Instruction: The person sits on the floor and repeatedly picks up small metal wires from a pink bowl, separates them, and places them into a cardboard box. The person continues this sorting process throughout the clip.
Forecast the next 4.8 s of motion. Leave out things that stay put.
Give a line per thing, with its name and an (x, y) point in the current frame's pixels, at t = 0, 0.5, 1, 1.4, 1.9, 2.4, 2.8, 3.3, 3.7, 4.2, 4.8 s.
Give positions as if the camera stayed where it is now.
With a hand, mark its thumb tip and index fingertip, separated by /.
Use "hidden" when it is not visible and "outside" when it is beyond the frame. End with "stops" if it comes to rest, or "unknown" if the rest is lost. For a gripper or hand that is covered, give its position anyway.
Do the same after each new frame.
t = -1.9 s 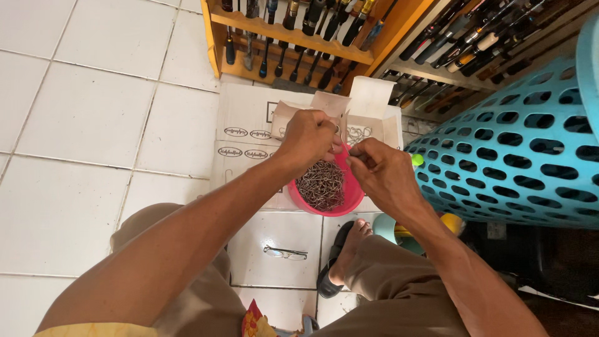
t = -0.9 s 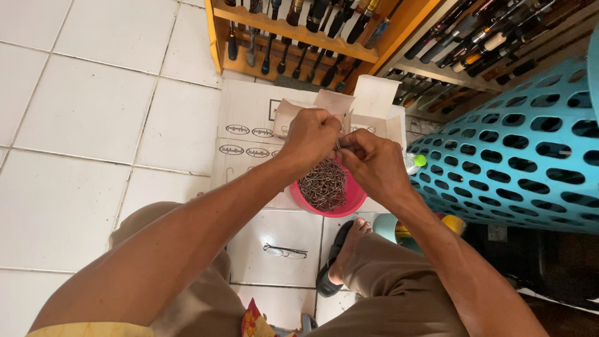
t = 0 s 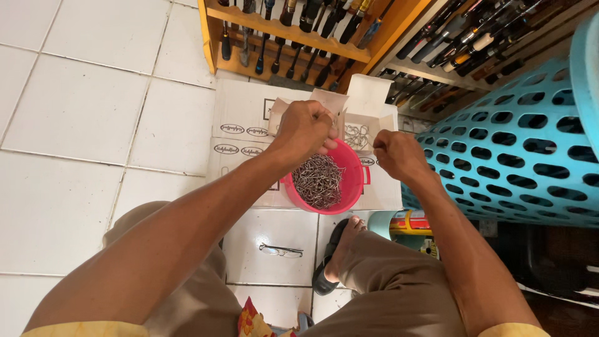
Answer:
right hand: (379, 151)/(375, 150) (367, 139)/(364, 142) (340, 144)/(336, 145) (322, 193)/(311, 187) (333, 173)/(330, 172) (323, 190)/(329, 190) (312, 185)/(306, 174) (314, 181)/(303, 176) (322, 174)/(315, 171) (322, 168)/(322, 168) (318, 176)/(313, 173)

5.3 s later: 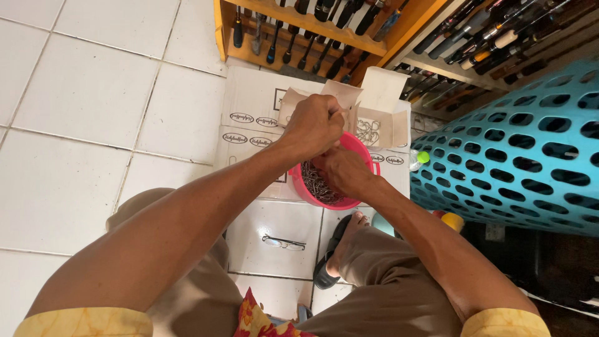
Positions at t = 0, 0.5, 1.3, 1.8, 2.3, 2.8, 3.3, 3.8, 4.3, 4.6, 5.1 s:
small bunch of metal fish hooks: (346, 114) (347, 115) (340, 129) (338, 122) (340, 119) (340, 121) (344, 119) stops
small metal fish hook: hidden (326, 160) (340, 146) (340, 140) (338, 141) (337, 147) (340, 142) (340, 141) (342, 138) stops
left hand: (338, 117)/(344, 124) (338, 114)/(342, 120) (335, 128)/(338, 139) (334, 126)/(338, 135) (336, 121)/(338, 128) (340, 129)/(342, 135) (341, 122)/(344, 134) (344, 124)/(346, 141) stops
right hand: (324, 174)/(317, 169) (327, 168)/(322, 164) (340, 158)/(337, 159) (339, 149)/(340, 149) (338, 141)/(339, 142) (346, 135)/(343, 131) (350, 142)/(345, 141) (352, 137)/(348, 136) stops

